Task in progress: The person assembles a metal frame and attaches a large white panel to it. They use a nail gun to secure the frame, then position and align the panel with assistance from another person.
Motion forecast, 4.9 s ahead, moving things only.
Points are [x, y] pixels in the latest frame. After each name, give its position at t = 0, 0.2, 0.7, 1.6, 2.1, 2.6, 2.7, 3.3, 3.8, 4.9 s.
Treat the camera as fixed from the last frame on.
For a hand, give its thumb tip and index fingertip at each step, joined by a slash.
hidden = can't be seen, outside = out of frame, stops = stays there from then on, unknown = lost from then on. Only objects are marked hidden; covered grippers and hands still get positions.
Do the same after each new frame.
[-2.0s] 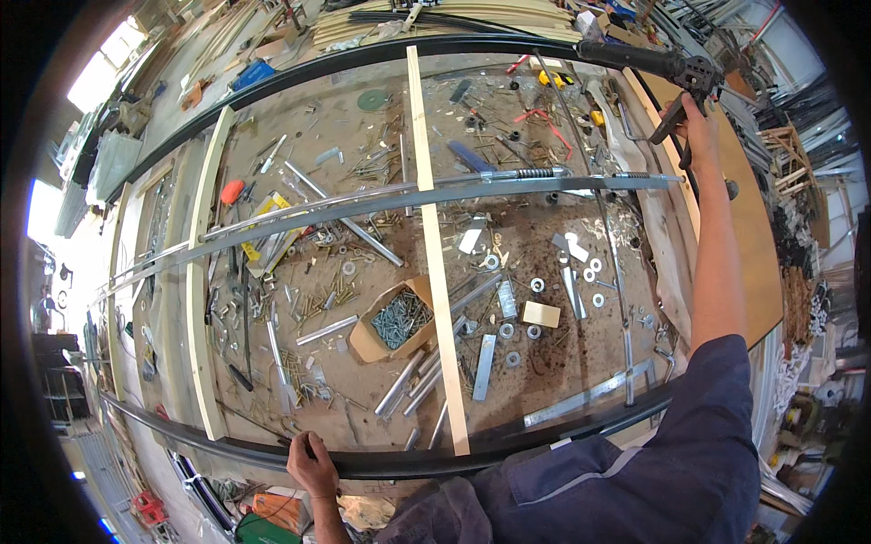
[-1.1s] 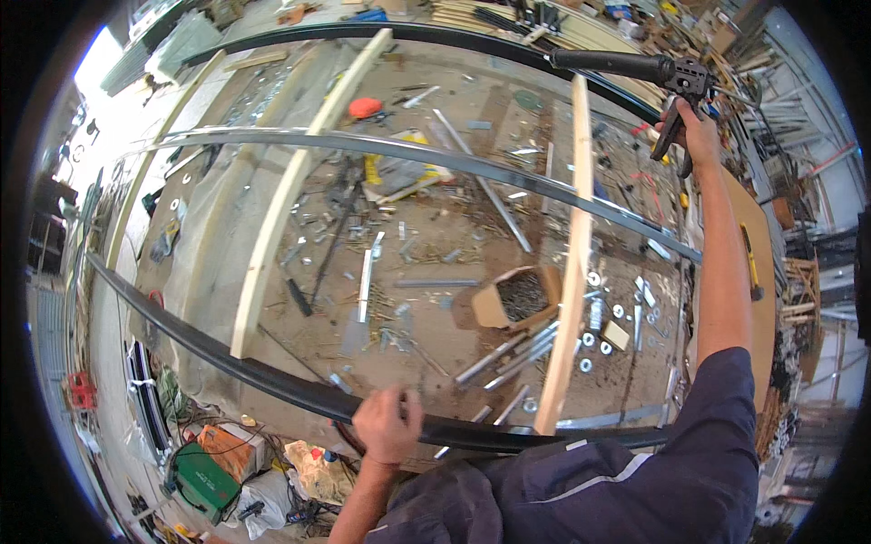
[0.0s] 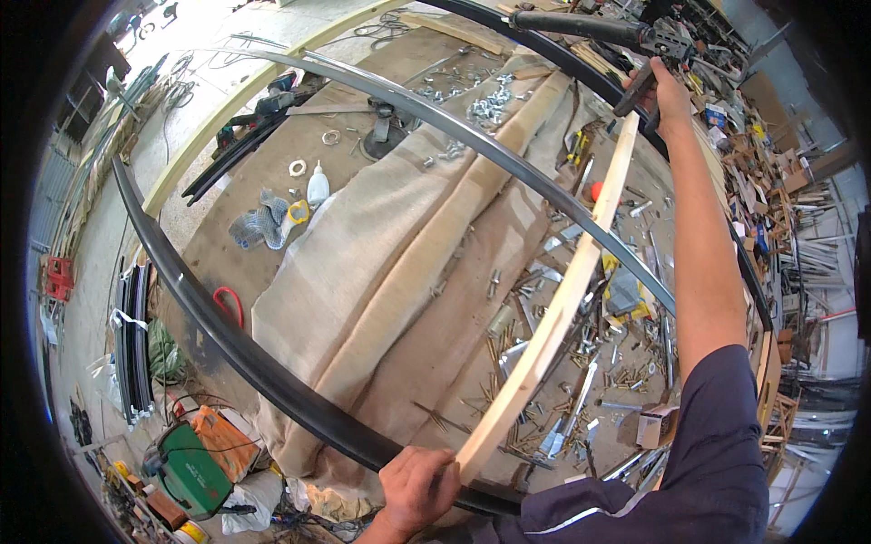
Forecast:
black caulking gun: [612, 30] [571, 9] outside [209, 204] [181, 272] [428, 490] [496, 509] [656, 538] outside outside
left hand: [461, 466]/[458, 459] [454, 464]/[449, 456] [457, 457]/[448, 450] [463, 436]/[451, 439] [462, 437]/[446, 441] [452, 485]/[444, 485] [448, 506]/[443, 505] [483, 527]/[475, 522] [500, 518]/[487, 516] [509, 520]/[495, 520]
right hand: [652, 57]/[636, 68] [601, 27]/[587, 37] [552, 16]/[523, 18] [341, 261]/[304, 272] [273, 343]/[272, 331] outside/[531, 543] outside outside outside unknown

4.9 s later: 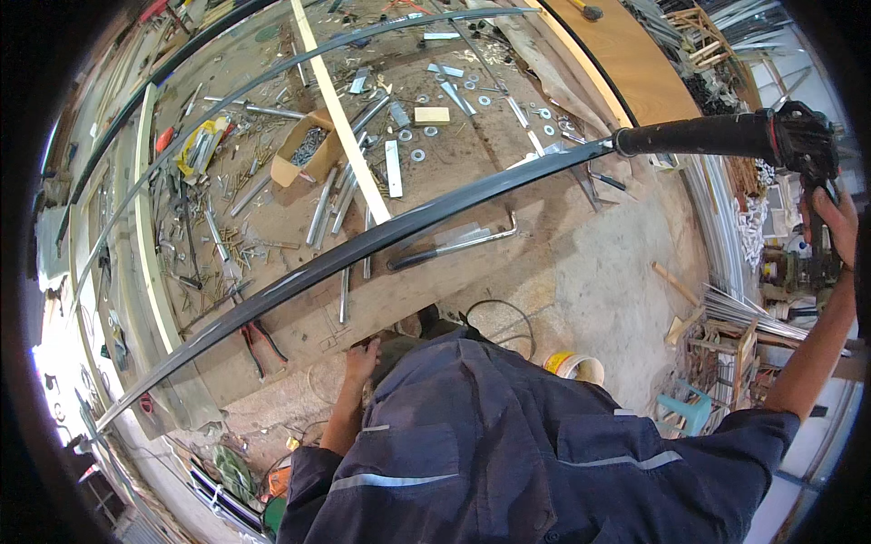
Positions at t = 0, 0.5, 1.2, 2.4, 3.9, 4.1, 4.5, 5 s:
black caulking gun: [735, 135] [664, 168] [584, 277] [542, 190] [203, 375] [194, 388] [156, 321] [141, 262]
left hand: [376, 339]/[377, 349] [365, 344]/[368, 356] [335, 382]/[337, 379] [392, 145]/[428, 170] [162, 347]/[188, 353] [165, 352]/[192, 360] [138, 288]/[162, 292] [129, 233]/[152, 236]
right hand: [813, 186]/[810, 184] [817, 255]/[797, 232] [709, 437]/[702, 391] [693, 311]/[662, 281] [293, 526]/[336, 466] outside/[303, 482] [190, 460]/[230, 406] [154, 362]/[180, 324]

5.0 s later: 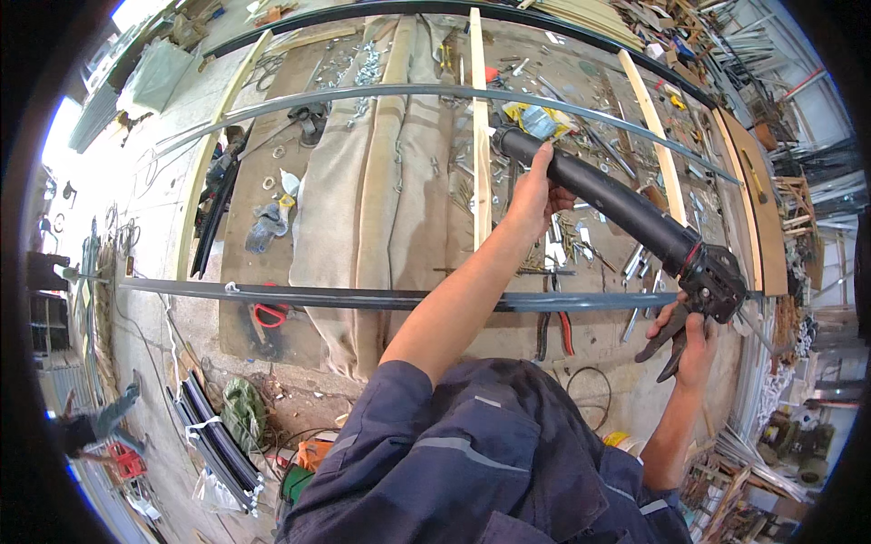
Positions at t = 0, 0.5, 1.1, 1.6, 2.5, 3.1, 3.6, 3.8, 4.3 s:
black caulking gun: [626, 208] [622, 130] [591, 63] [569, 29] [543, 20] [636, 93] [771, 303] [777, 352] [786, 391]
left hand: [547, 146]/[565, 174] [547, 92]/[567, 120] [541, 87]/[554, 107] [445, 254]/[451, 253] [455, 310]/[460, 310] [460, 331]/[464, 329] [534, 348]/[532, 347] [558, 368]/[553, 366] [586, 384]/[578, 382]
right hand: [700, 315]/[681, 296] [696, 249]/[671, 230] [651, 157]/[634, 159] [608, 67]/[596, 82] [586, 56]/[581, 60] [653, 158]/[633, 149] [699, 376]/[686, 357] [700, 414]/[691, 393] [701, 437]/[700, 421]

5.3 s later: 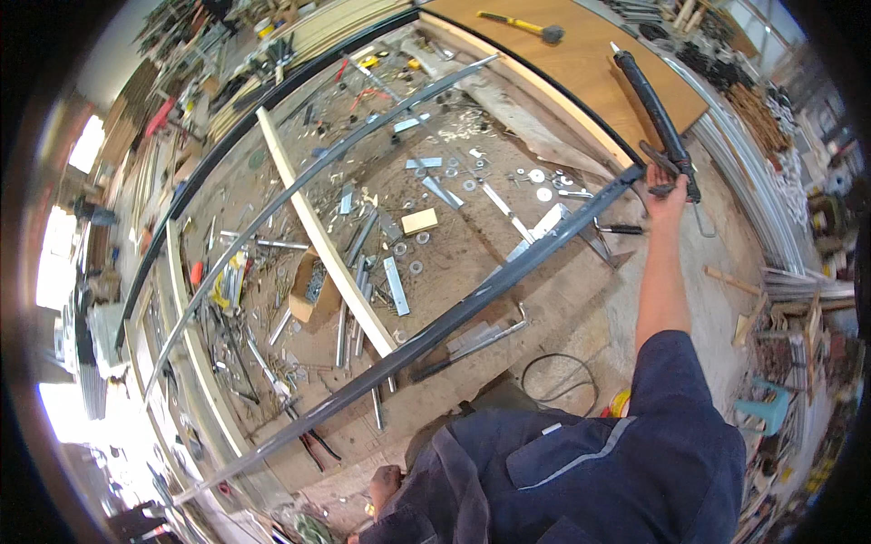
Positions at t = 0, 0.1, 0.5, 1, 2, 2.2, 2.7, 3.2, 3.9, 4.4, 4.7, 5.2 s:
black caulking gun: [660, 120] [649, 102] [643, 106] [643, 106] [643, 106] [643, 106] [643, 106] [643, 106] hidden hidden hidden hidden
left hand: [396, 467]/[396, 471] [402, 477]/[400, 482] [425, 498]/[424, 499] [409, 481]/[409, 482] [430, 462]/[429, 467] [434, 471]/[432, 475] [425, 488]/[428, 487] [420, 515]/[427, 515] [406, 540]/[418, 537] outside outside outside
right hand: [687, 177]/[667, 166] [688, 167]/[667, 164] [684, 209]/[669, 214] [629, 292]/[626, 290] [680, 176]/[675, 180] [664, 193]/[658, 201] [536, 411]/[539, 406] [473, 453]/[483, 447] [396, 466]/[402, 457] [369, 474]/[374, 467] [358, 485]/[362, 478] [228, 500]/[230, 496]

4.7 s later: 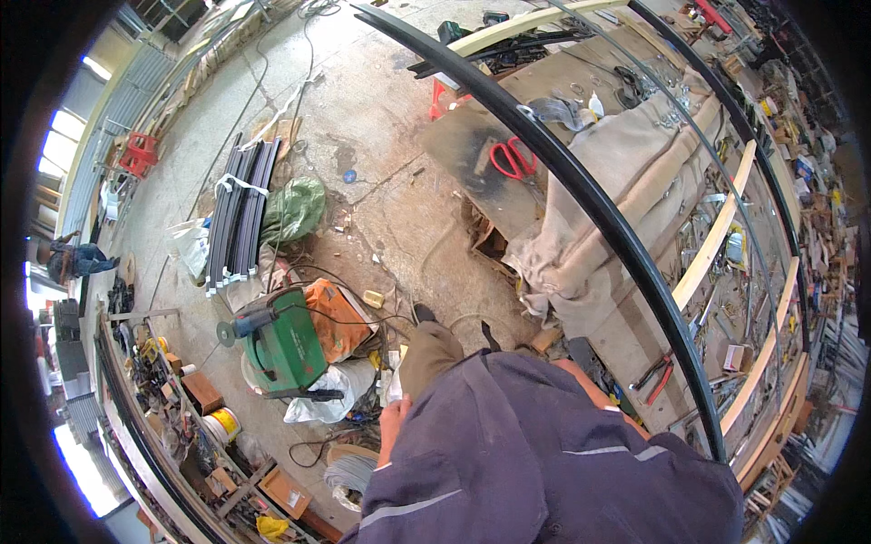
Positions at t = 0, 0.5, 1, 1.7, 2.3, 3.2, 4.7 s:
left hand: [408, 396]/[408, 407] [353, 349]/[353, 362] [320, 271]/[321, 289] [303, 187]/[299, 205] [316, 121]/[308, 136] [312, 110]/[302, 125] [321, 110]/[309, 122]
right hand: [545, 374]/[543, 370] [547, 206]/[541, 203] [502, 63]/[497, 60] [549, 65]/[546, 63] [519, 146]/[549, 142] [460, 93]/[480, 77] [475, 93]/[499, 84]

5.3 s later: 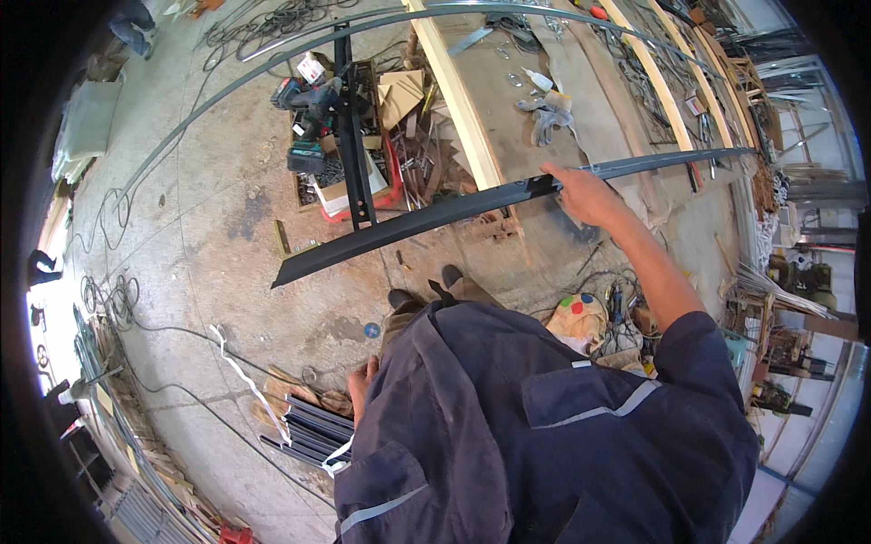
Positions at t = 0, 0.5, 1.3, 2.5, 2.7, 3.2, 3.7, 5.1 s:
left hand: [372, 357]/[377, 369] [379, 355]/[382, 367] [385, 372]/[389, 385] [202, 364]/[217, 365] [135, 349]/[145, 340] unknown
right hand: [568, 191]/[549, 165] [588, 191]/[573, 162] [600, 172]/[572, 140] [90, 212]/[99, 207] unknown

